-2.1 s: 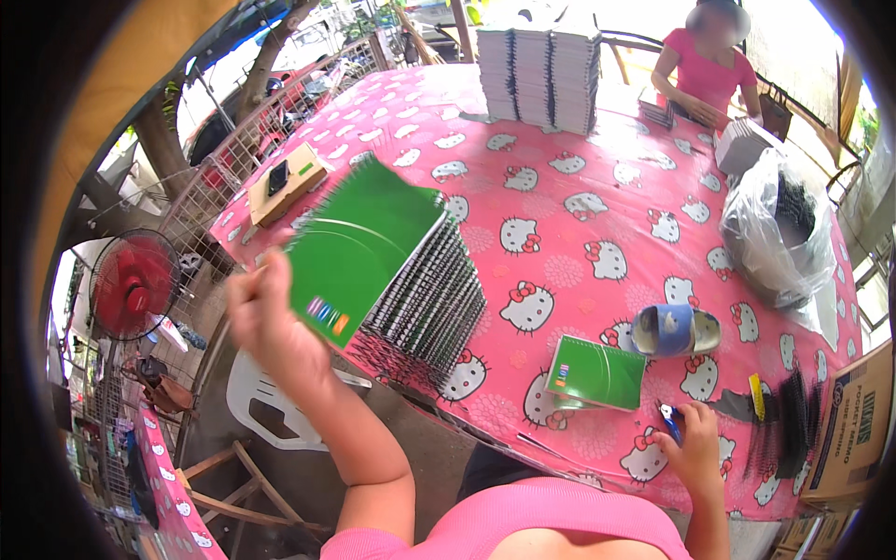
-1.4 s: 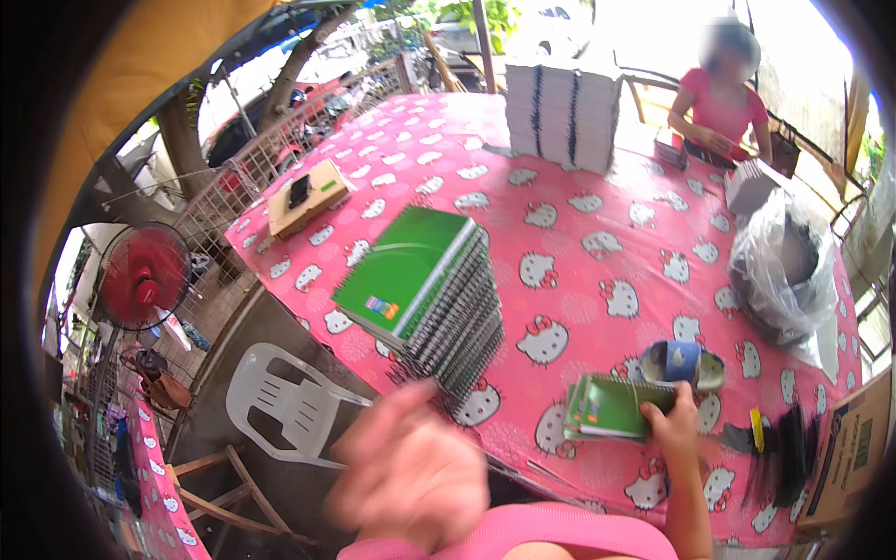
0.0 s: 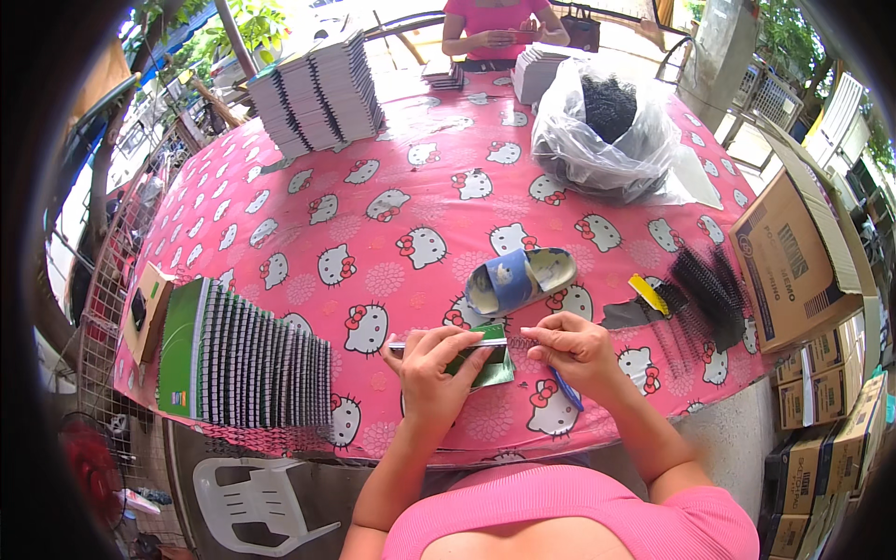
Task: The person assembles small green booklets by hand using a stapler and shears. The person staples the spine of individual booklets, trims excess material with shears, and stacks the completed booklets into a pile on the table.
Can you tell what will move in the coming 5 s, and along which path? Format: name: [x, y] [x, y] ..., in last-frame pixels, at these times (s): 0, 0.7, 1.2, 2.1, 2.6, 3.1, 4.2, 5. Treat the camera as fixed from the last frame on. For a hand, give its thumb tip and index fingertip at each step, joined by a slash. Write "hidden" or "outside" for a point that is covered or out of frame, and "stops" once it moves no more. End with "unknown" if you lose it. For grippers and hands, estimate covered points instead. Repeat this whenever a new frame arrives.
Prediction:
green spiral notebook: [459, 349] [452, 350] [453, 352] [469, 351] [460, 368] [421, 327] [426, 339] [195, 348]
blue slide slipper: [519, 279] [519, 279] [519, 279] [506, 290] [477, 311] [541, 268] stops
blue-handled cutting pliers: [564, 385] [564, 385] [564, 385] [564, 385] [564, 385] [564, 385] [479, 383] [589, 334]
black spiral binding coil: [524, 342] [521, 341] [509, 344] [496, 343] [468, 355] [444, 323] [456, 334] hidden
left hand: [484, 352]/[474, 336] [485, 353]/[476, 336] [485, 358]/[478, 339] [475, 354]/[453, 330] [416, 363]/[407, 341] [447, 374]/[431, 366] [454, 362]/[440, 360] [136, 418]/[158, 369]
right hand: [534, 354]/[527, 328] [521, 346]/[512, 332] [498, 351]/[506, 333] [534, 298]/[521, 273] [497, 315]/[481, 288] [559, 381]/[580, 324] [507, 380]/[503, 378] [195, 306]/[203, 263]

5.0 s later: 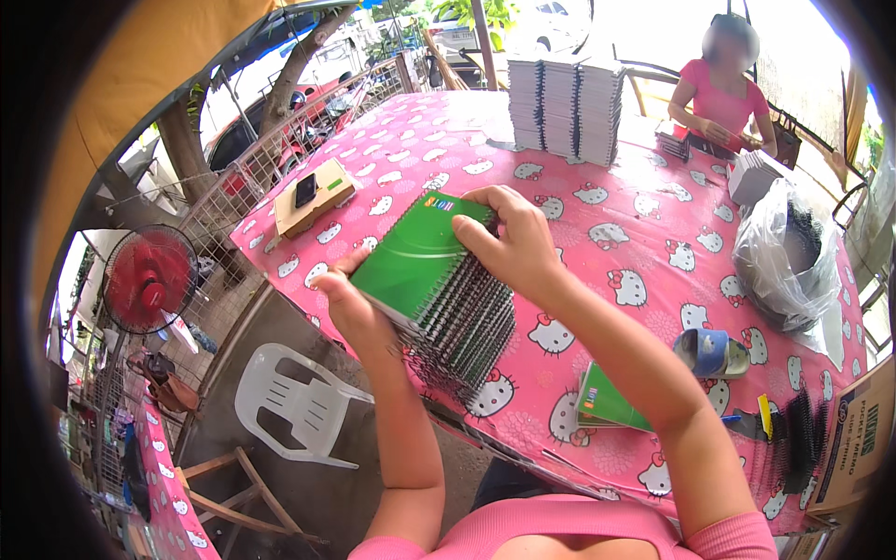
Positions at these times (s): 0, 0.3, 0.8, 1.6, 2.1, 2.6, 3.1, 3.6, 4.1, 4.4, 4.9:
green spiral notebook: [613, 399] [613, 399] [633, 402] [609, 395] [607, 397] [608, 392] [643, 386] [642, 384] [639, 392] [616, 398] [608, 398]
blue slide slipper: [711, 354] [711, 354] [711, 354] [711, 354] [711, 354] [711, 354] [711, 354] [711, 354] [711, 354] [703, 350] [697, 398]
black spiral binding coil: hidden hidden hidden hidden [679, 418] [678, 405] hidden hidden hidden [667, 410] [662, 410]
left hand: [304, 274]/[349, 248] [289, 340]/[302, 291] [589, 374]/[569, 326] [639, 400]/[645, 383] [644, 408]/[646, 390] [651, 406]/[649, 394] [662, 406]/[659, 392] [661, 398]/[661, 387] [653, 403]/[659, 368] [636, 410]/[643, 385] [643, 411]/[648, 372]
right hand: [454, 222]/[473, 191] [561, 288]/[594, 231] [659, 405]/[676, 395] [655, 411]/[670, 395] [680, 425]/[685, 402] [677, 414]/[676, 399] [671, 410]/[680, 391] [673, 396]/[674, 390] [665, 399]/[669, 394] [704, 378]/[713, 353] [702, 391]/[704, 363]

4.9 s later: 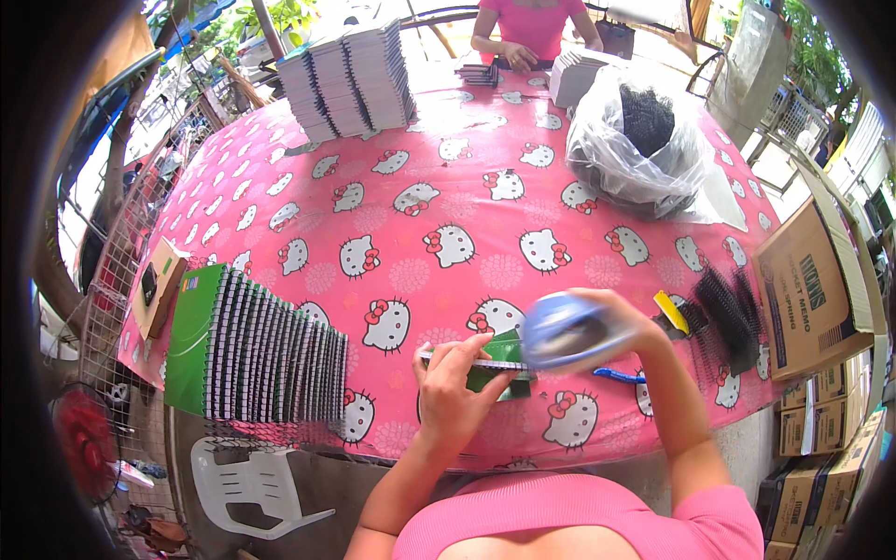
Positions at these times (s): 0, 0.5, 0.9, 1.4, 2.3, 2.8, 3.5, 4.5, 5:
green spiral notebook: [479, 367] [484, 364] [490, 363] [493, 364] [519, 348] [468, 384] [455, 359] [187, 334] [187, 334]
green spiral notebook: [504, 349] [504, 349] [504, 349] [504, 349] [504, 349] [504, 349] [504, 349] [496, 369] [490, 366]
blue slide slipper: [574, 332] [512, 298] [511, 274] [558, 273] stops
black spiral binding coil: [529, 368] [508, 357] [498, 348] [489, 361] [475, 374] [466, 383] [432, 340] hidden hidden
left hand: [510, 376]/[491, 336] [466, 365]/[442, 339] [440, 364]/[434, 343] [483, 372]/[480, 353] [474, 362]/[462, 345] [461, 393]/[441, 382] [397, 413]/[365, 388] [248, 554]/[193, 509] [465, 380]/[441, 339]
right hand: [573, 325]/[563, 294] [537, 325]/[526, 296] [545, 291]/[544, 266] [510, 369]/[499, 353] [454, 365]/[458, 355] [474, 384]/[473, 369] [478, 332]/[511, 265] [527, 354]/[545, 324] [508, 366]/[529, 346]

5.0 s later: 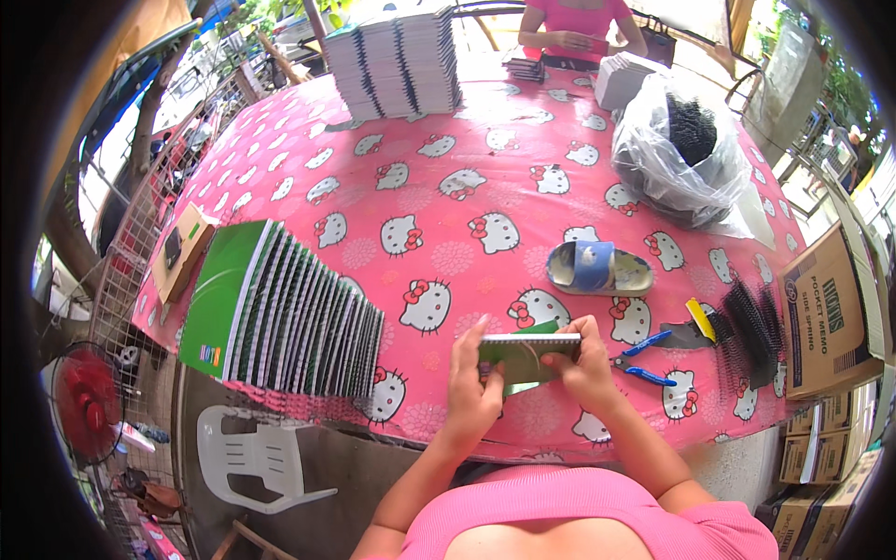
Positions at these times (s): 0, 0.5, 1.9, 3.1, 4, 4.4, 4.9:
black spiral binding coil: hidden hidden [731, 324] [595, 357] [575, 359] [578, 362] [583, 363]
left hand: [501, 369]/[483, 325] [524, 358]/[515, 332] [520, 352]/[526, 342] [544, 362]/[536, 350] [533, 364]/[535, 346] [533, 367]/[536, 348] [533, 365]/[533, 336]
right hand: [544, 358]/[567, 340] [533, 370]/[558, 345] [725, 324]/[730, 317] [583, 361]/[589, 347] [555, 363]/[567, 352] [581, 347]/[598, 330] [691, 331]/[707, 322]

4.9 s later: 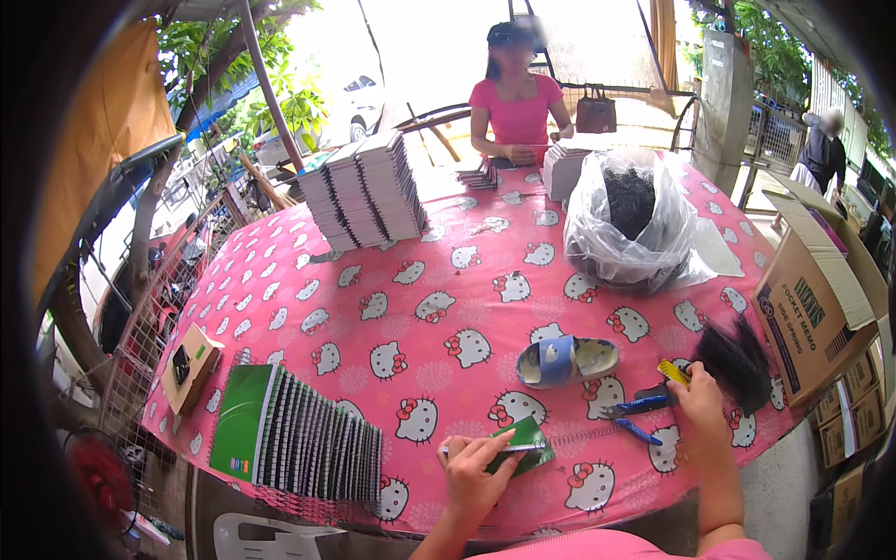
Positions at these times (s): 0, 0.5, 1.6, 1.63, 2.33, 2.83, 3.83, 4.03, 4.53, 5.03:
green spiral notebook: [501, 452] [499, 458] [511, 450] [511, 450] [506, 461] [499, 455] [523, 476] [493, 486] [491, 476] [371, 494]
blue slide slipper: [567, 361] [567, 361] [532, 410] [535, 406] [520, 383] [579, 370] stops
black spiral binding coil: [563, 444] [565, 450] [569, 448] [566, 445] [530, 447] [490, 441] [503, 480] hidden hidden hidden
left hand: [518, 454]/[512, 430] [515, 462]/[507, 442] [507, 451]/[489, 436] [505, 451]/[486, 437] [465, 454]/[461, 438] [475, 446]/[472, 431] [465, 459]/[466, 428] [473, 457]/[490, 443] [512, 475]/[500, 477] [318, 528]/[304, 479]
right hand: [675, 384]/[689, 370] [624, 375]/[629, 342] [558, 419]/[546, 397] [558, 419]/[545, 397] [549, 392]/[542, 363] [506, 466]/[510, 441] [483, 455]/[479, 443] [485, 455]/[478, 442] [518, 470]/[528, 470] [384, 440]/[369, 397]

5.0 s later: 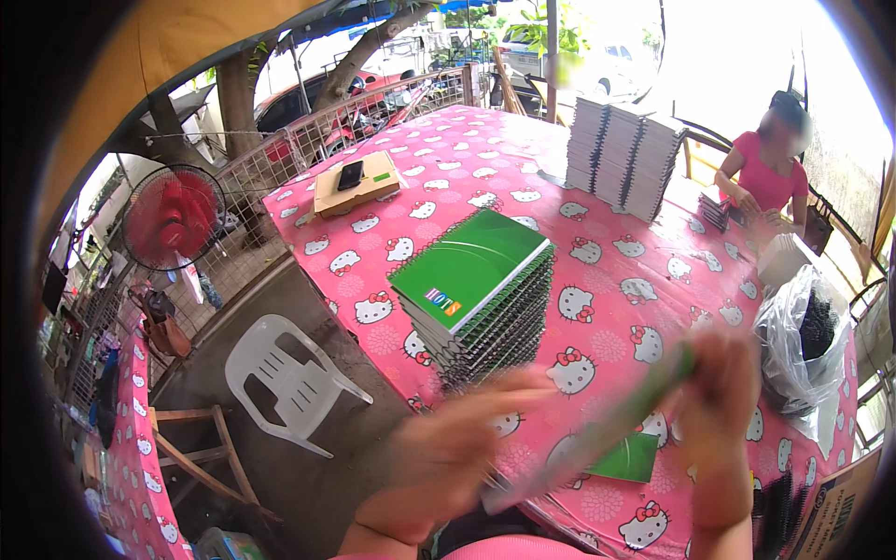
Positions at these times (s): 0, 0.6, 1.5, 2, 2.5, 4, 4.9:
green spiral notebook: [602, 427] [461, 261] stops
green spiral notebook: [623, 456] [623, 456] [596, 451] [619, 446] [615, 448] [620, 445] [624, 448]
black spiral binding coil: hidden hidden hidden [757, 496] [664, 475] [657, 462] [667, 473]
left hand: [486, 429]/[506, 369] [263, 333]/[281, 285] [596, 452]/[619, 426] [623, 456]/[626, 448] [627, 468]/[628, 453] [637, 462]/[646, 427] [634, 465]/[639, 443]
right hand: [639, 381]/[652, 336] [625, 340]/[646, 320] [606, 466]/[625, 460] [744, 498]/[753, 489] [655, 480]/[664, 463] [654, 462]/[656, 454] [715, 437]/[721, 421]

